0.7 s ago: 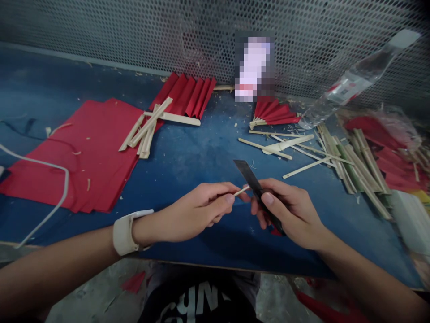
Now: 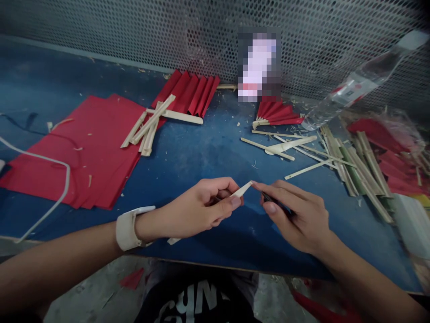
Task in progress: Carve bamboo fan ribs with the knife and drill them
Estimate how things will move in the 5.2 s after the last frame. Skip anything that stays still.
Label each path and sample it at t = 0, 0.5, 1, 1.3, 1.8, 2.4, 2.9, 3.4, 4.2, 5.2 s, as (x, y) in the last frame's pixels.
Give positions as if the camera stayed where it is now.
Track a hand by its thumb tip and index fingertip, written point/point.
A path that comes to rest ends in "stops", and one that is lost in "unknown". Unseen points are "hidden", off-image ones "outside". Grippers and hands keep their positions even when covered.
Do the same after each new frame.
red-handled knife: (270, 199) (265, 199) (264, 197) (264, 197) (265, 196) (264, 196) (265, 197) (263, 197) (253, 202) (262, 221)
tapered pale bamboo strip: (218, 206) (225, 205) (219, 211) (220, 208) (221, 207) (226, 221) (225, 221) (221, 216) (219, 208) (247, 212)
left hand: (255, 202)/(238, 206) (243, 202)/(251, 206) (239, 195)/(253, 204) (241, 192)/(244, 202) (244, 203)/(242, 203) (244, 200)/(248, 204) (245, 202)/(248, 201) (245, 201)/(240, 201) (249, 200)/(242, 217) (256, 219)/(249, 242)
right hand: (262, 202)/(245, 188) (257, 204)/(244, 191) (257, 202)/(247, 193) (256, 200)/(247, 191) (256, 201)/(250, 192) (255, 201)/(248, 191) (255, 201)/(249, 192) (256, 202)/(248, 194) (252, 208)/(244, 197) (265, 234)/(247, 221)

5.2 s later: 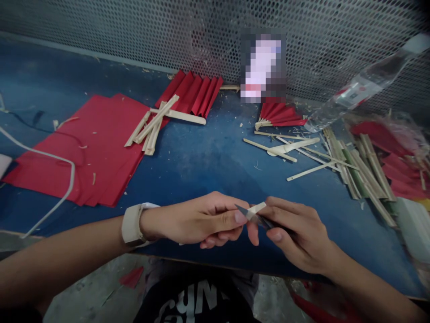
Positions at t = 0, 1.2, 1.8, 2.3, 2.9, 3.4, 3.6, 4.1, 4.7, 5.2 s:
red-handled knife: (265, 222) (263, 219) (261, 219) (259, 235) (288, 191) stops
tapered pale bamboo strip: (250, 213) (246, 214) (248, 211) (246, 223) (224, 180) (226, 181) (227, 180) (225, 181) (211, 194) (209, 155)
long flat bamboo strip: (269, 150) (269, 150) (269, 150) (269, 150) (269, 150) (284, 145) (326, 129) (337, 152) (379, 99) (198, 177)
thin greenish bamboo strip: (310, 170) (310, 170) (310, 170) (310, 170) (310, 170) (310, 170) (310, 170) (310, 170) (396, 113) (242, 163)
left hand: (260, 219)/(251, 242) (268, 223)/(251, 228) (256, 218)/(246, 225) (254, 252)/(250, 237) (236, 187)/(231, 192) (238, 188)/(232, 191) (236, 188)/(231, 191) (236, 188)/(230, 190) (229, 167)/(230, 178) (208, 138)/(212, 148)
right hand: (269, 234)/(249, 221) (265, 228)/(250, 213) (263, 231)/(252, 218) (260, 247)/(247, 226) (276, 160)/(274, 161) (289, 151)/(283, 150) (331, 141)/(318, 142) (322, 162)/(319, 161) (317, 151)/(319, 148) (218, 186)/(224, 183)

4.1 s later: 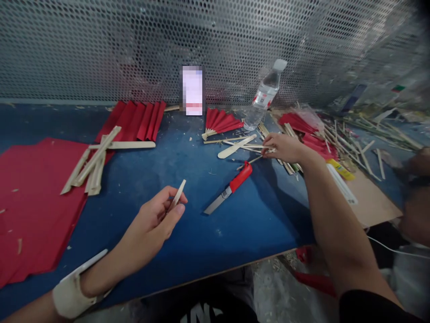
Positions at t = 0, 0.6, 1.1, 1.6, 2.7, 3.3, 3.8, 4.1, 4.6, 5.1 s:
tapered pale bamboo strip: (175, 199) (158, 217) (149, 182) (155, 185) (169, 177) (169, 179) (160, 186) (160, 187) (163, 188) (177, 188)
long flat bamboo strip: (259, 147) (205, 128) (96, 221) (111, 219) hidden hidden hidden hidden hidden (51, 260)
thin greenish bamboo strip: (256, 159) (263, 119) (179, 181) (185, 184) (178, 217) (177, 220) (179, 194) (174, 179) (168, 192) (169, 194)
left hand: (185, 202)/(183, 205) (169, 188)/(175, 196) (143, 167)/(151, 174) (148, 171)/(156, 172) (158, 183)/(172, 183) (161, 184)/(172, 183) (161, 182)/(169, 179) (162, 181)/(169, 179) (163, 183)/(170, 182) (170, 189)/(175, 183)
right hand: (263, 155)/(262, 154) (238, 153)/(243, 149) (170, 206)/(180, 201) (176, 206)/(184, 202) (177, 200)/(179, 198) (176, 202)/(177, 198) (177, 200)/(181, 194) (181, 190)/(175, 188) (176, 206)/(188, 197) (175, 208)/(184, 200)

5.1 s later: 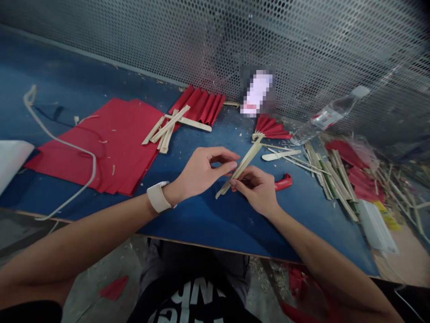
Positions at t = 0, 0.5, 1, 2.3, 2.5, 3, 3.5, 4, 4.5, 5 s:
left hand: (238, 164)/(240, 162) (243, 174)/(246, 170) (246, 179)/(243, 166) (247, 177)/(240, 168) (245, 175)/(239, 164) (243, 174)/(238, 161) (243, 173)/(238, 158) (244, 171)/(237, 162) (244, 172)/(241, 163) (243, 172)/(236, 163)
right hand: (230, 182)/(236, 180) (235, 177)/(233, 187) (240, 178)/(235, 180) (241, 176)/(233, 181) (240, 175)/(234, 182) (239, 178)/(234, 181) (231, 183)/(231, 176) stops

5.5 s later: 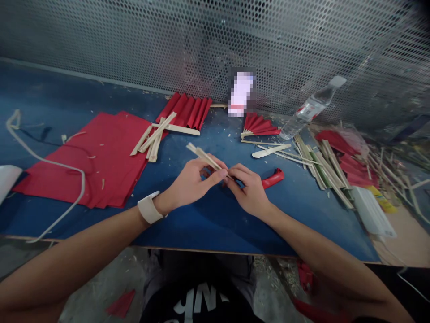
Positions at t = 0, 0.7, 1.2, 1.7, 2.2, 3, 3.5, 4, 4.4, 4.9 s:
tapered pale bamboo strip: (210, 162) (202, 168) (202, 168) (211, 158) (211, 158) (214, 158) (216, 160) (222, 157) (242, 152) (239, 156)
long flat bamboo strip: (211, 161) (203, 166) (202, 166) (212, 157) (212, 157) (215, 157) (218, 159) (223, 157) (243, 152) (241, 157)
thin greenish bamboo strip: (214, 162) (207, 168) (206, 167) (216, 159) (216, 159) (218, 158) (220, 161) (225, 160) (242, 155) (240, 160)
left hand: (229, 171)/(225, 173) (223, 166)/(209, 183) (224, 168)/(211, 184) (221, 170)/(215, 189) (223, 172)/(223, 184) (208, 177)/(225, 180) (206, 177)/(221, 185) (222, 181)/(223, 180) (223, 178)/(224, 176) (225, 175)/(224, 174)
right hand: (224, 178)/(220, 181) (223, 180)/(214, 181) (224, 178)/(220, 178) (229, 173)/(225, 175) (228, 173)/(224, 175) (229, 173)/(225, 173) (227, 175)/(222, 181) (226, 173)/(225, 178) (227, 173)/(227, 174) (229, 170)/(229, 172)

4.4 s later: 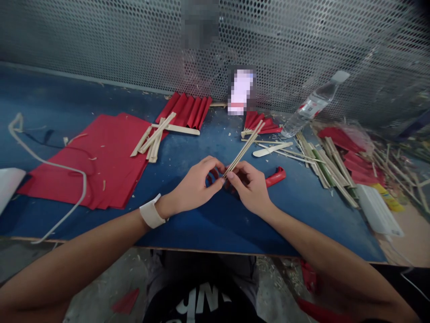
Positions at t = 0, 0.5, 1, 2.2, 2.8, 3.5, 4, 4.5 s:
tapered pale bamboo strip: (242, 152) (239, 155) (240, 157) (227, 149) (247, 156) (204, 158) (176, 159) (176, 159)
long flat bamboo strip: (243, 152) (241, 156) (241, 157) (231, 150) (256, 158) (233, 126) (221, 137) (209, 138)
thin greenish bamboo strip: (242, 154) (240, 160) (240, 160) (231, 169) (225, 161) (225, 161) (219, 173) (229, 179)
left hand: (223, 178)/(224, 176) (225, 174)/(224, 174) (225, 177)/(227, 176) (220, 168)/(220, 169) (224, 177)/(227, 177) (204, 156)/(217, 149) (204, 159)/(210, 148) (213, 163)/(213, 153)
right hand: (226, 173)/(227, 174) (229, 169)/(229, 172) (228, 170)/(230, 173) (224, 175)/(228, 181) (231, 167)/(230, 170) (210, 169)/(207, 162) (217, 186)/(209, 189) (230, 175)/(226, 175)

